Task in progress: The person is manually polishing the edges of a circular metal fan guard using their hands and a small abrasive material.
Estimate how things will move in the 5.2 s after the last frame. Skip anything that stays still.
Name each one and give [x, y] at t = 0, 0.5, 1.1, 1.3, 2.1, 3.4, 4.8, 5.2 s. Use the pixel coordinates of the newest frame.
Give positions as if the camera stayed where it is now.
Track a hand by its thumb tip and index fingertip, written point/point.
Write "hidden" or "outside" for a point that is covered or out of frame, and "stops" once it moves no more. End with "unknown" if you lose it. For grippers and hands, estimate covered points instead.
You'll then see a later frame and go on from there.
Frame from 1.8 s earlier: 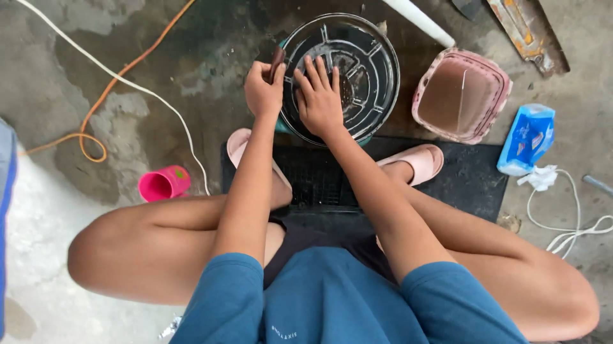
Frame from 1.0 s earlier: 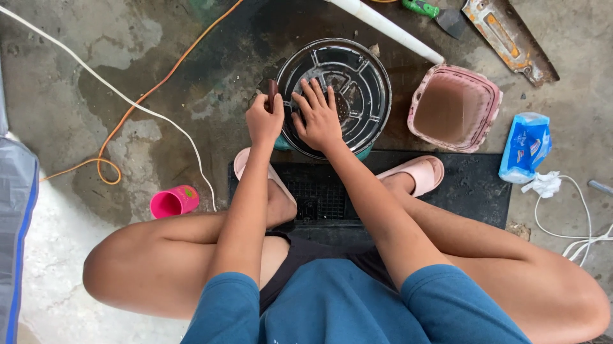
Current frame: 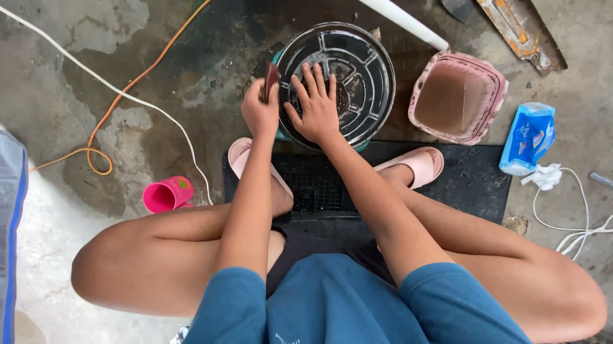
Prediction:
small reddish-brown abrasive piece: [271, 80] [270, 79] [270, 69] [267, 90] [272, 108] [270, 90] [276, 62] [272, 87]
left hand: [275, 87]/[271, 86] [274, 88]/[270, 88] [272, 75]/[270, 80] [274, 96]/[268, 99] [279, 112]/[275, 114] [276, 96]/[272, 100] [280, 72]/[274, 72] [279, 93]/[273, 100]

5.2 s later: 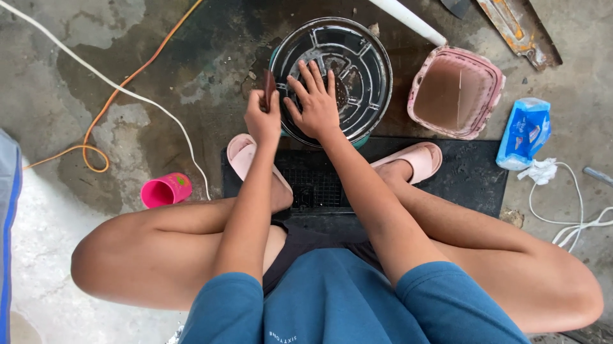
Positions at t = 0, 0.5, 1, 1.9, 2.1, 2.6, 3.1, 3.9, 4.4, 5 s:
small reddish-brown abrasive piece: [269, 88] [270, 92] [270, 72] [277, 48] [271, 67] [278, 106] [273, 69] [277, 60] [275, 81] [276, 96]
left hand: [276, 94]/[270, 101] [277, 95]/[272, 103] [279, 79]/[271, 84] [282, 60]/[269, 61] [279, 75]/[267, 79] [290, 109]/[277, 116] [282, 76]/[270, 82] [284, 70]/[273, 77] [287, 90]/[276, 97] [288, 101]/[275, 106]

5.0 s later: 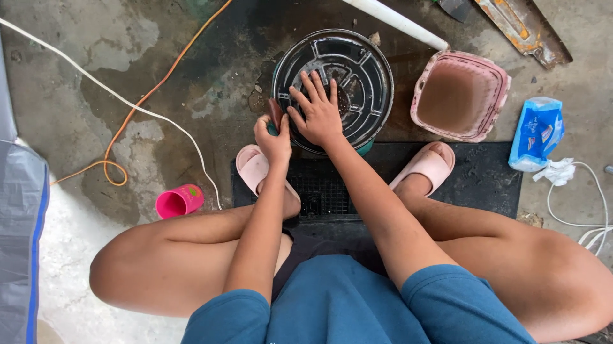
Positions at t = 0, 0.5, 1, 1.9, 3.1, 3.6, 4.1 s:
small reddish-brown abrasive piece: [275, 113] [274, 109] [278, 73] [277, 104] [277, 76] [276, 96] [284, 120]
left hand: [287, 116]/[274, 122] [280, 113]/[274, 115] [280, 79]/[272, 79] [283, 109]/[276, 113] [282, 81]/[273, 85] [285, 101]/[276, 106] [293, 121]/[286, 129]

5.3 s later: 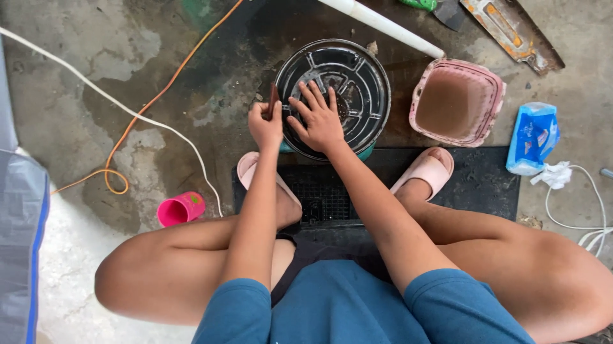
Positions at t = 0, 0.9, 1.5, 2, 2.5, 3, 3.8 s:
small reddish-brown abrasive piece: [272, 99] [275, 95] [274, 102] [284, 134] [274, 112] [286, 70] [283, 76]
left hand: [281, 105]/[272, 110] [282, 99]/[273, 104] [282, 107]/[275, 114] [294, 137]/[288, 148] [283, 116]/[277, 125] [293, 77]/[280, 76] [289, 90]/[280, 82]

